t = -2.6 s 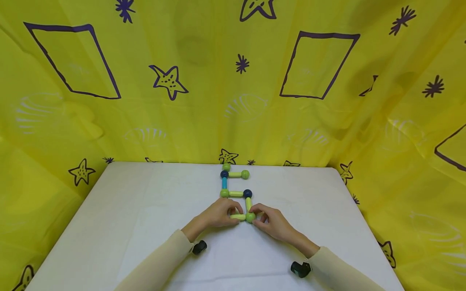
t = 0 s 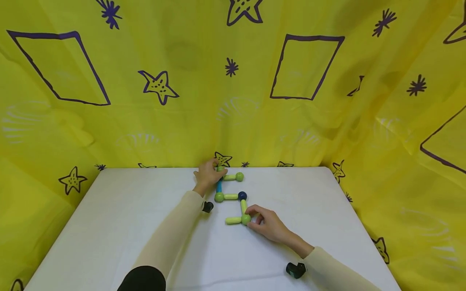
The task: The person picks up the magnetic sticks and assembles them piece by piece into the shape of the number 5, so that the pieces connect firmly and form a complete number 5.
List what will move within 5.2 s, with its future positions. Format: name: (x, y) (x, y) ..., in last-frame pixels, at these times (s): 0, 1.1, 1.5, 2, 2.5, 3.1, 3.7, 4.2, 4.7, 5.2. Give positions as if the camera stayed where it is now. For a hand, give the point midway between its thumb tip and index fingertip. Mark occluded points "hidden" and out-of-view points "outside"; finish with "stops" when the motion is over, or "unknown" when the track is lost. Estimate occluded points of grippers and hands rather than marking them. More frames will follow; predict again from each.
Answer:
green magnetic ball: (220, 169) (220, 168) (219, 167) (216, 172) (209, 189) (208, 213) (213, 220) (219, 220) (219, 220) (218, 214)
left hand: (226, 168) (225, 168) (224, 166) (220, 172) (213, 190) (213, 215) (218, 220) (224, 222) (225, 222) (223, 215)

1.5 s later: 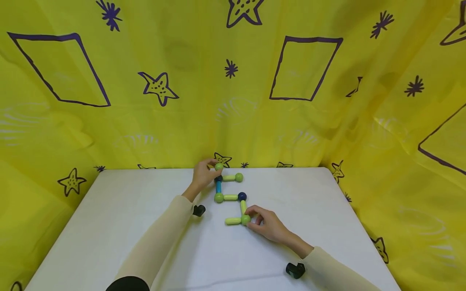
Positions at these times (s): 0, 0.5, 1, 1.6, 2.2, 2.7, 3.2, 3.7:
green magnetic ball: (219, 167) (216, 173) (209, 190) (208, 214) (213, 221) (219, 221) (219, 221) (218, 215)
left hand: (224, 167) (220, 173) (213, 191) (213, 215) (218, 221) (224, 222) (225, 223) (223, 216)

